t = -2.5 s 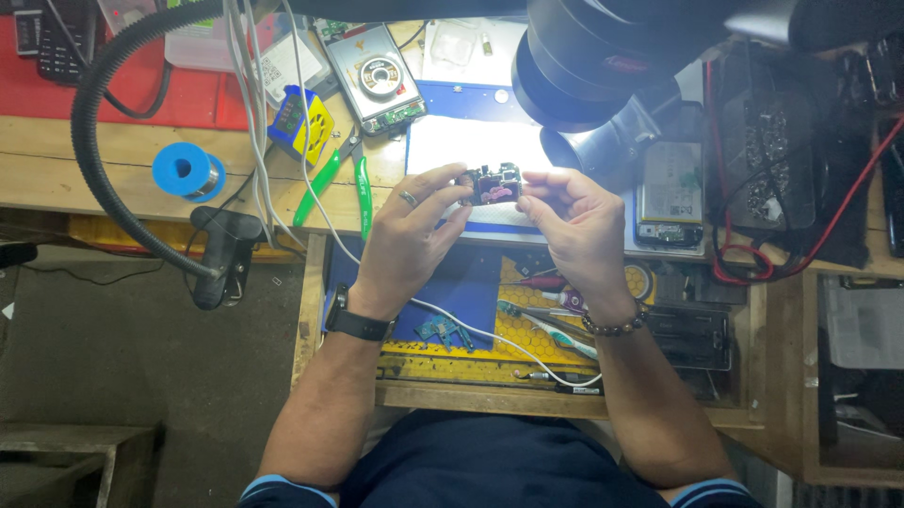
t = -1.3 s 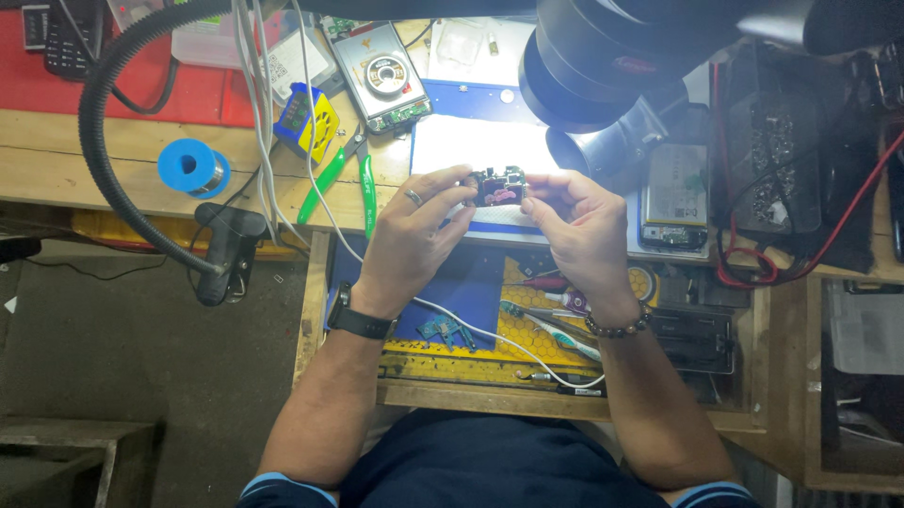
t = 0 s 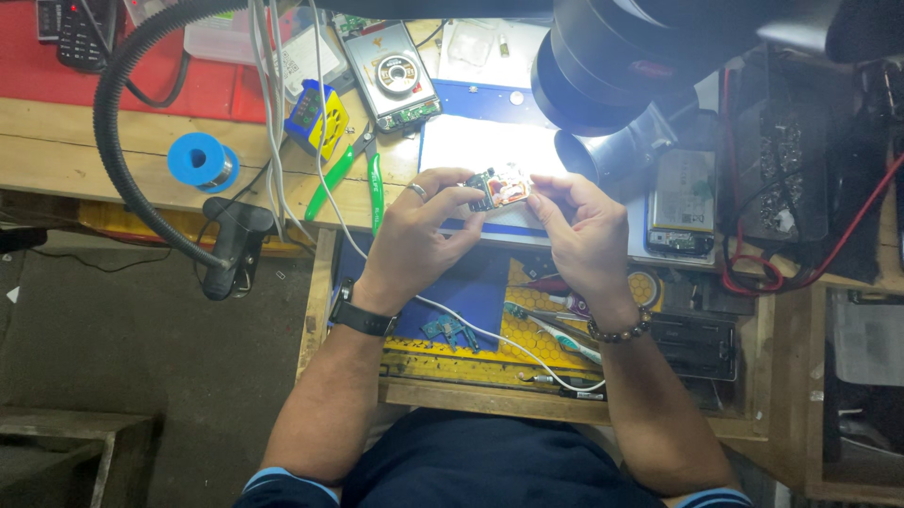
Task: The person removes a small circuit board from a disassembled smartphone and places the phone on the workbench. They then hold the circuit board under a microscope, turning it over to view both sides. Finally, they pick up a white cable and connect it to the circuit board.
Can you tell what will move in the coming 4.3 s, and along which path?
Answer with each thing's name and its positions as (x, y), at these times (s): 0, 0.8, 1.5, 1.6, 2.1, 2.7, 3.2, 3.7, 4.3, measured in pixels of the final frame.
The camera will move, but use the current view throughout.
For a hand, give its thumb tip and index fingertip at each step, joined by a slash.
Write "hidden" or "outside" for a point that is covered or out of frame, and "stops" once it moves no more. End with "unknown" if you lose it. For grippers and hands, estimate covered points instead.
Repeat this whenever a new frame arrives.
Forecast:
small circuit board: (500, 186) (500, 189) (509, 187) (508, 186) (509, 193) (516, 197) (533, 197) (575, 203) (539, 205)
left hand: (480, 216)/(480, 194) (488, 226)/(496, 206) (493, 221)/(500, 207) (495, 221)/(498, 207) (498, 227)/(502, 216) (514, 238)/(508, 217) (526, 236)/(522, 217) (563, 241)/(560, 220) (530, 244)/(522, 230)
right hand: (531, 195)/(532, 175) (534, 195)/(533, 175) (539, 195)/(540, 175) (538, 192)/(543, 173) (532, 200)/(538, 173) (538, 199)/(542, 176) (552, 203)/(558, 179) (596, 207)/(603, 184) (559, 211)/(565, 184)

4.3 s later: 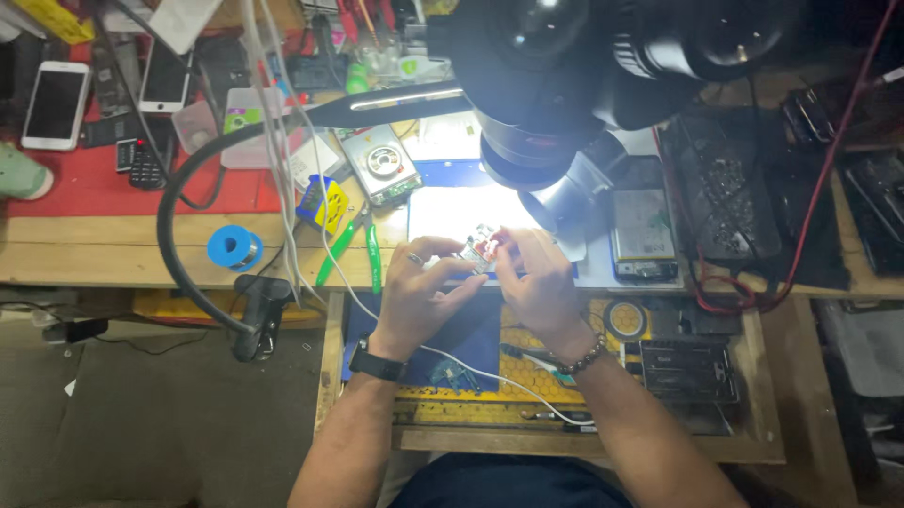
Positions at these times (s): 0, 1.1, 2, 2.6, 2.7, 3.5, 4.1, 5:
small circuit board: (482, 247) (470, 253) (483, 247) (486, 249) (485, 248) (482, 249) (482, 248) (541, 247)
left hand: (479, 278)/(469, 267) (470, 281)/(453, 276) (482, 275)/(467, 271) (486, 276)/(472, 269) (485, 275)/(470, 271) (482, 277)/(468, 272) (481, 276)/(466, 270) (527, 276)/(518, 262)
right hand: (500, 250)/(500, 228) (492, 254)/(491, 231) (504, 252)/(504, 228) (510, 252)/(508, 229) (509, 253)/(507, 229) (505, 253)/(503, 230) (507, 252)/(505, 233) (558, 261)/(564, 227)

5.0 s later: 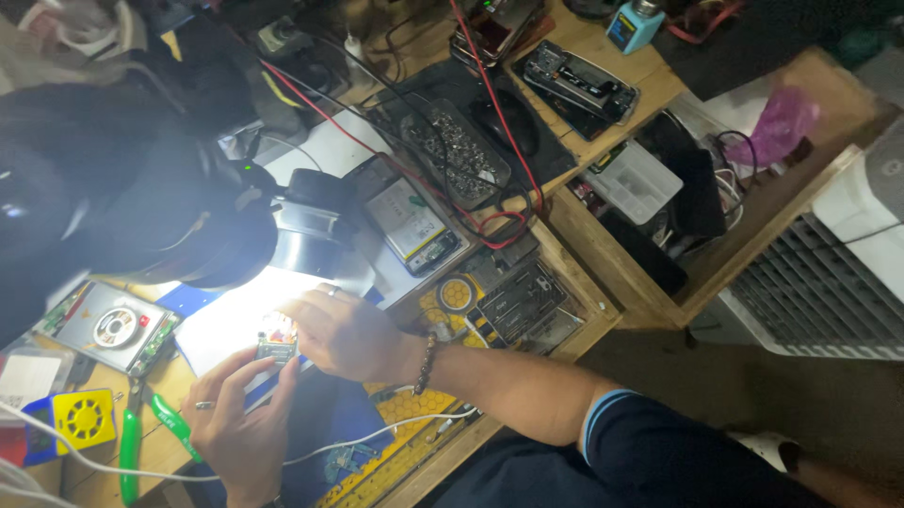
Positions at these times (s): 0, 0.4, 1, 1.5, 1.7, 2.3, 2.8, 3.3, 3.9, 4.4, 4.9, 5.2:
small circuit board: (277, 337) (283, 335) (283, 336) (239, 366) (226, 375) (204, 394) (196, 402) (193, 405) (199, 402) (171, 399) stops
left hand: (292, 365)/(267, 364) (294, 362)/(272, 369) (294, 362)/(272, 368) (256, 388)/(231, 395) (247, 398)/(220, 407) (222, 422)/(195, 433) (214, 429)/(188, 441) (209, 437)/(184, 447) (209, 428)/(183, 441) (171, 434)/(139, 438) stops
right hand: (300, 339)/(277, 310) (303, 335)/(282, 306) (306, 335)/(286, 308) (264, 350)/(249, 336) (256, 359)/(239, 347) (236, 380)/(213, 365) (228, 390)/(205, 375) (229, 391)/(209, 375) (233, 383)/(214, 369) (220, 393)/(201, 371) (208, 394)/(190, 370) (213, 393)/(192, 370)

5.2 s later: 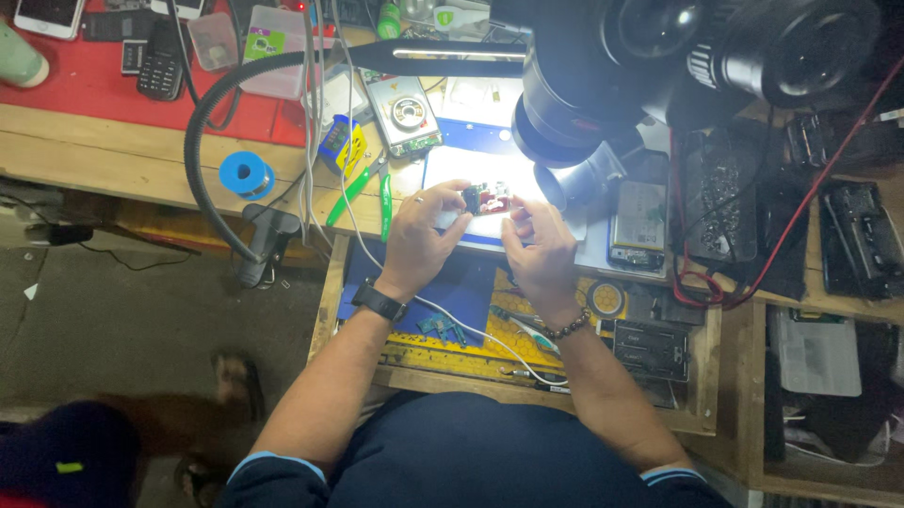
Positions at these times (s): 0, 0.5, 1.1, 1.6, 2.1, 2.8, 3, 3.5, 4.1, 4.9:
left hand: (467, 216)/(458, 204) (472, 213)/(457, 185) (470, 212)/(457, 186) (471, 211)/(457, 186) (467, 212)/(455, 187) (469, 213)/(457, 184) (468, 214)/(456, 187) (473, 215)/(459, 189) (478, 217)/(460, 193) (481, 222)/(467, 193)

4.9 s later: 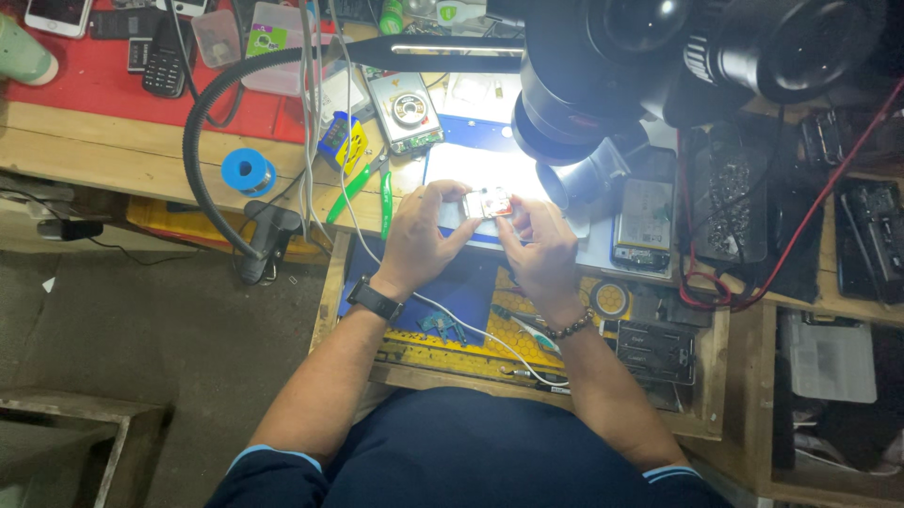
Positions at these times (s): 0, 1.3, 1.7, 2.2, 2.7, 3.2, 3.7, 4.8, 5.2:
left hand: (477, 220)/(462, 191) (470, 228)/(456, 192) (472, 223)/(462, 189) (478, 203)/(474, 168) (478, 195)/(473, 162) (474, 197)/(467, 163) (474, 199)/(466, 165) (469, 195)/(461, 164) (470, 204)/(459, 173)
right hand: (500, 221)/(512, 198) (495, 228)/(508, 204) (501, 225)/(511, 200) (504, 209)/(515, 183) (500, 203)/(512, 177) (494, 206)/(506, 176) (494, 209)/(506, 181) (495, 203)/(507, 176) (498, 207)/(503, 189)

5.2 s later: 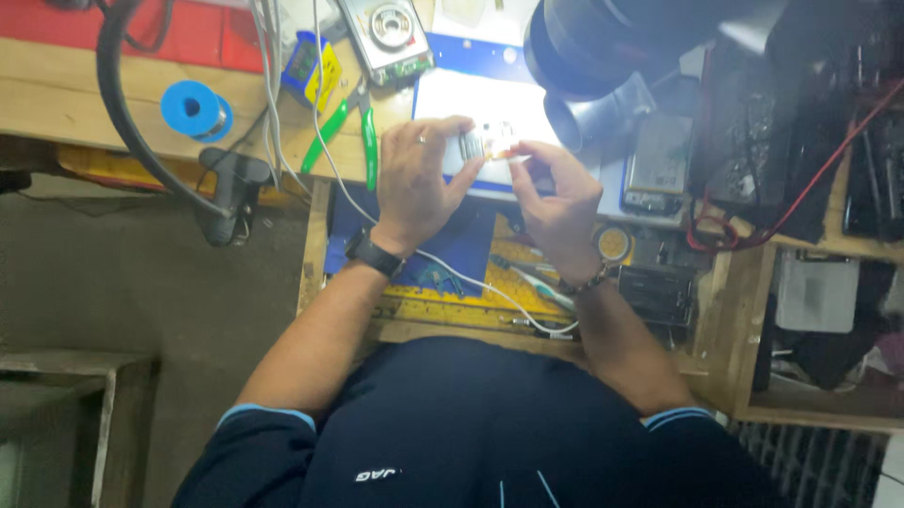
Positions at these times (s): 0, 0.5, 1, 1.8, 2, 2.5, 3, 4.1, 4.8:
white cable: (436, 261) (436, 261) (434, 301) (486, 342) (486, 356) (384, 408) (128, 501) (144, 107) (144, 107)
left hand: (480, 159)/(468, 123) (468, 183)/(451, 144) (481, 190)/(460, 154) (464, 374)/(479, 365) (449, 392)/(435, 392) (332, 437)/(287, 417) (75, 505)/(4, 457) (190, 316)/(200, 285) (422, 388)/(400, 263)
right hand: (515, 164)/(522, 142) (472, 298)/(472, 289) (498, 341)/(490, 333) (533, 341)/(529, 331) (544, 327)/(543, 317) (529, 381)/(514, 366) (352, 410)/(324, 396) (430, 348)/(415, 315) (401, 405)/(413, 309)

